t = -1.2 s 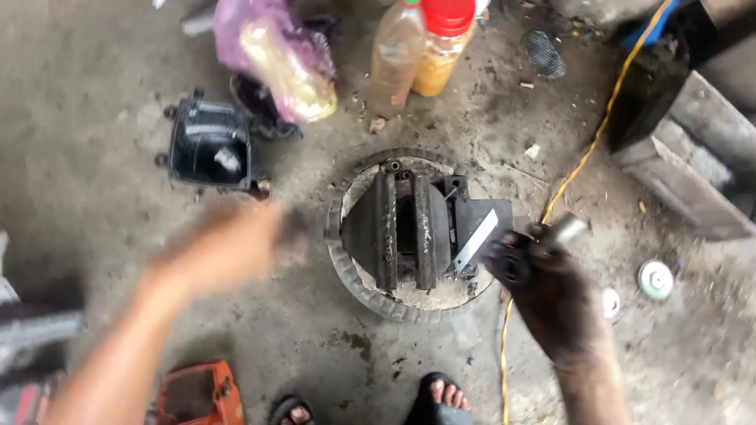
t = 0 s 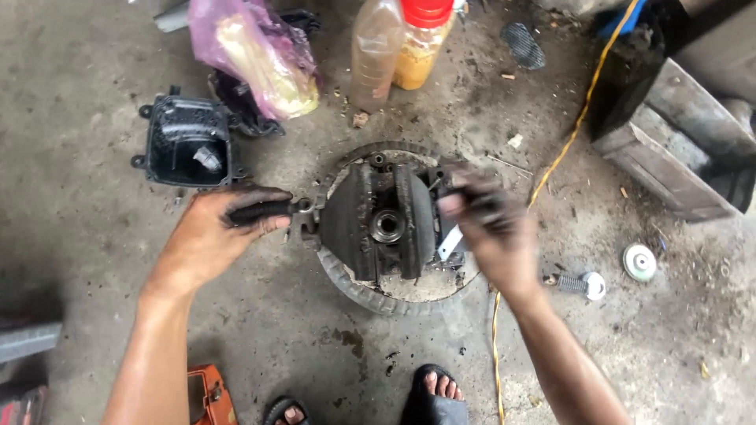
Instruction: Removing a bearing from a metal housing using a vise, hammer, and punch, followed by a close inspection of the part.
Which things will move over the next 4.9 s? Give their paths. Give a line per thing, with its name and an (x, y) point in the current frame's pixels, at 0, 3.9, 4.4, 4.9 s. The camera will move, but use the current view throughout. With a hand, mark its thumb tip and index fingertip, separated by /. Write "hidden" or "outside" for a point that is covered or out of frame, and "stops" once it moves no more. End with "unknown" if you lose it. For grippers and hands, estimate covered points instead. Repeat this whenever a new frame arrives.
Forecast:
long steel socket: (478, 207) (445, 225) (451, 226) (444, 224)
vise crank handle with black grip: (283, 210) (338, 247) stops
right hand: (433, 201)/(443, 207) (435, 228)/(453, 204) (436, 235)/(454, 211) (430, 240)/(441, 215)

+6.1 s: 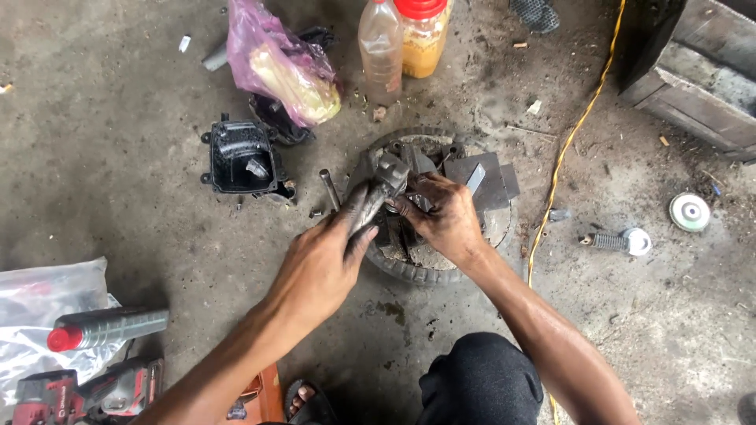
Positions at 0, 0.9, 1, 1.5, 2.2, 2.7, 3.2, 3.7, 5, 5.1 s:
round metal bearing housing: (392, 207) (392, 207) (427, 175) (450, 287) (413, 275) (361, 300) (370, 318) stops
long steel socket: hidden (404, 188) (414, 187) hidden hidden (429, 351) (455, 346) (454, 354) (450, 348) (449, 347)
steel claw hammer: (366, 210) (344, 216) (310, 237) (316, 357) (330, 349) (323, 342) stops
left hand: (372, 235)/(361, 183) (349, 258)/(335, 203) (314, 278)/(302, 232) (316, 329)/(322, 337) (361, 333)/(360, 294) (354, 345)/(344, 283) (369, 372)/(349, 320) (364, 373)/(343, 319) stops
right hand: (394, 198)/(400, 186) (389, 202)/(398, 184) (414, 191)/(411, 186) (422, 279)/(429, 260) (430, 291)/(416, 281) (387, 333)/(390, 310) (388, 337)/(408, 304) (385, 342)/(403, 307) (385, 336)/(404, 301) (385, 336)/(404, 302)

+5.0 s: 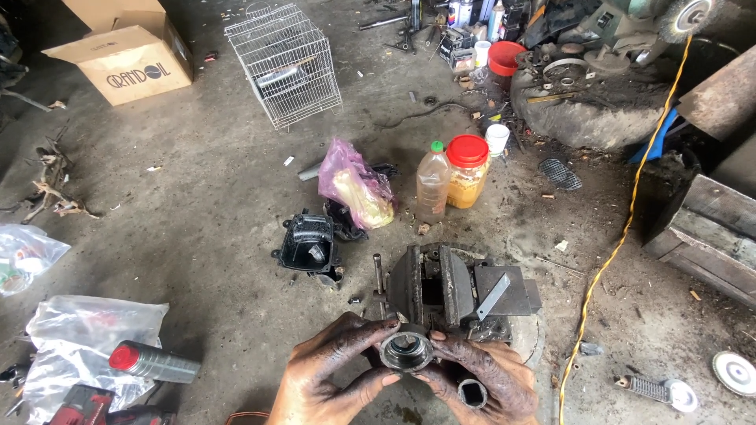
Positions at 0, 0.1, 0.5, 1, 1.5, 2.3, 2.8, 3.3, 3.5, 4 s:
round metal bearing housing: (406, 351) (406, 351) (406, 351) (397, 331) (429, 318) (431, 296) stops
long steel socket: (470, 391) (469, 390) (470, 390) (456, 369) (473, 334) outside (517, 405) (500, 334) (478, 317) (481, 320)
left hand: (399, 376)/(392, 326) (400, 376)/(394, 324) (402, 376)/(393, 326) (390, 352)/(396, 316) (424, 343)/(419, 297) (434, 314)/(430, 282) (434, 312)/(431, 280) (360, 349)/(355, 315) (325, 390)/(321, 359) outside
right hand: (417, 372)/(437, 342) (417, 372)/(437, 342) (417, 373)/(436, 337) (418, 362)/(419, 328) (442, 322)/(441, 335) (529, 397)/(537, 373) (500, 353)/(503, 334) (450, 300)/(451, 283) (434, 288)/(436, 271) (430, 290)/(430, 276)

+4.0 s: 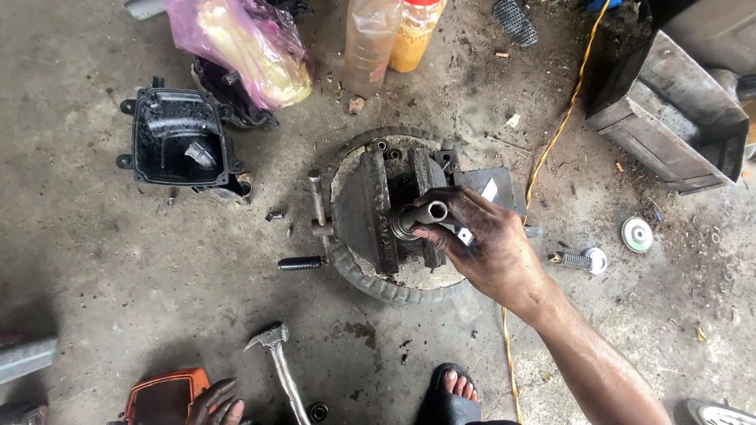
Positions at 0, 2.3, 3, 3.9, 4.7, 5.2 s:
long steel socket: (426, 214) (202, 341) (223, 344) stops
steel claw hammer: (285, 373) (285, 373) (262, 371) (409, 273) (416, 278) (436, 293)
right hand: (418, 235)/(415, 213) outside (402, 243)/(408, 210) (413, 242)/(412, 233) (411, 242)/(410, 225) (414, 244)/(413, 227)

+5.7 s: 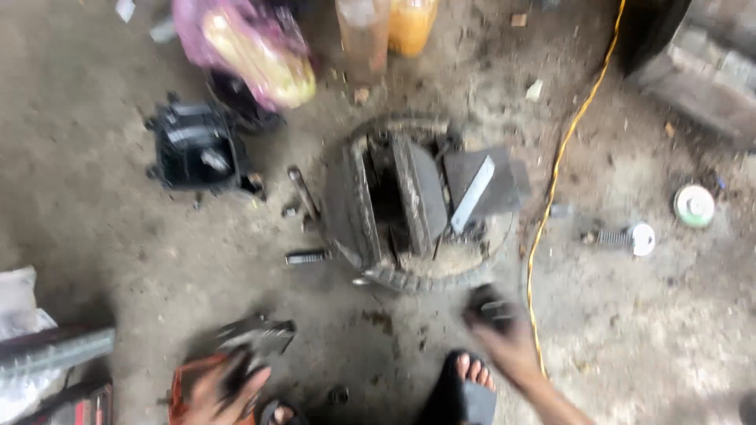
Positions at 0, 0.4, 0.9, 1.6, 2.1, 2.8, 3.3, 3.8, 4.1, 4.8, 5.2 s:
round metal bearing housing: (487, 307) (358, 351) (300, 391) (396, 212) (406, 210) stops
long steel socket: (496, 314) (343, 356) (293, 395) (408, 236) (429, 231) (434, 231) (438, 229) (481, 196) (411, 197) (418, 201) hidden
steel claw hammer: (246, 360) (277, 394) (273, 380) (295, 343) (296, 350) (296, 350) (296, 350) (296, 350) (289, 339) (340, 275) (387, 259)
left hand: (268, 374)/(259, 365) (294, 365)/(293, 373) (287, 352)/(290, 360) (305, 345)/(299, 344) (319, 251)/(317, 247) (305, 190)/(306, 180) (314, 256)/(328, 241) (311, 355)/(290, 349) (297, 348)/(298, 344) (343, 325)/(326, 255) (377, 296)/(369, 216)
right hand: (464, 320)/(469, 318) (354, 366)/(366, 358) (307, 404)/(301, 381) (398, 239)/(404, 186) (405, 237)/(412, 191) (406, 238)/(411, 193) (404, 236)/(412, 186) (462, 225)/(451, 206) (403, 220)/(407, 185) (409, 219)/(408, 185) (413, 214)/(412, 201)

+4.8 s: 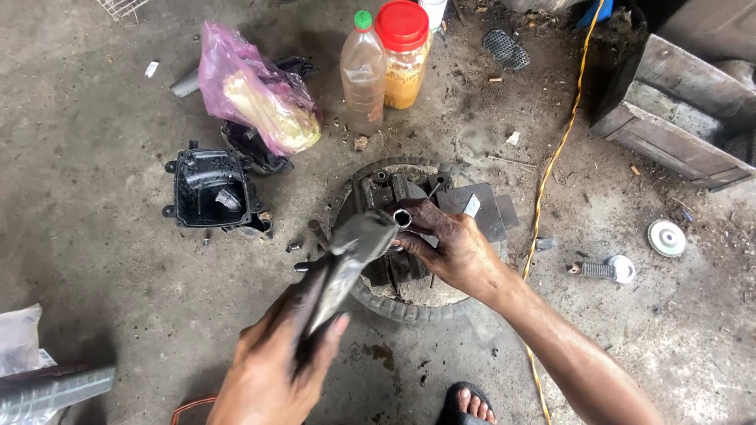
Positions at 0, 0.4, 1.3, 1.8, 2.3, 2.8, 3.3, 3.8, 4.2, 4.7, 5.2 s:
long steel socket: (400, 221) hidden hidden hidden (409, 232) (447, 346) (341, 363) (341, 363) (341, 363) (341, 363) hidden
steel claw hammer: (337, 281) (374, 264) (372, 254) (363, 253) (360, 253) (251, 408) (299, 366) (298, 374) (298, 374) (298, 374) hidden
small dark bearing ring: hidden hidden hidden hidden hidden hidden (398, 359) (407, 357) (400, 355) (367, 373) (96, 274)
left hand: (338, 334)/(324, 271) (368, 303)/(360, 234) (371, 301)/(353, 231) (368, 301)/(348, 236) (363, 299)/(342, 232) (274, 405)/(266, 395) (307, 371)/(290, 377) (348, 377)/(337, 362) (349, 375)/(341, 362) (312, 393)/(307, 364) (28, 348)/(16, 309)
right hand: (396, 241)/(395, 212) (400, 238)/(399, 227) (396, 242)/(396, 220) (394, 242)/(396, 227) (394, 241)/(400, 226) (455, 377)/(450, 366) (400, 396)/(406, 386) (399, 364)/(403, 351) (398, 367)/(399, 354) (366, 382)/(359, 378) (134, 307)/(116, 274)

